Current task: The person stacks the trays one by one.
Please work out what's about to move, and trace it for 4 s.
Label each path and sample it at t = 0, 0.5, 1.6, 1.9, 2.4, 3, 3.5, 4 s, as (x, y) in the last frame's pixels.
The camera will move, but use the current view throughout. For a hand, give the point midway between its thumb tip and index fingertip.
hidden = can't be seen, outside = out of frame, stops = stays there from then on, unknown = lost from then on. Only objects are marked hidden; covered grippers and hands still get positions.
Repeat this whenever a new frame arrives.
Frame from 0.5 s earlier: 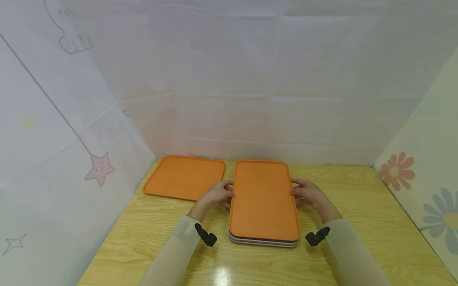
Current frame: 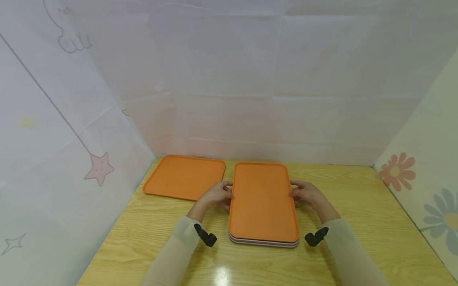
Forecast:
left hand: (228, 190) (223, 188) (171, 179) (161, 176) (155, 173) (152, 178) (147, 192) (141, 189)

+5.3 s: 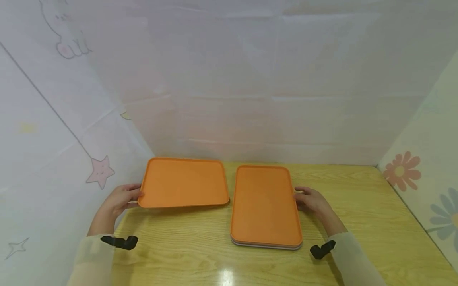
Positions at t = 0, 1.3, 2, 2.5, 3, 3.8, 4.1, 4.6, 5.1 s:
orange plastic tray: (185, 182) (229, 178) (249, 175) (255, 177) (255, 183) (256, 201) (258, 204) (261, 201) (263, 200)
left hand: (138, 188) (183, 189) (208, 194) (219, 202) (216, 197) (219, 186) (222, 187) (224, 188) (226, 188)
right hand: (289, 192) (257, 205) (267, 196) (274, 193) (279, 193) (285, 194) (285, 194) (286, 189) (286, 187)

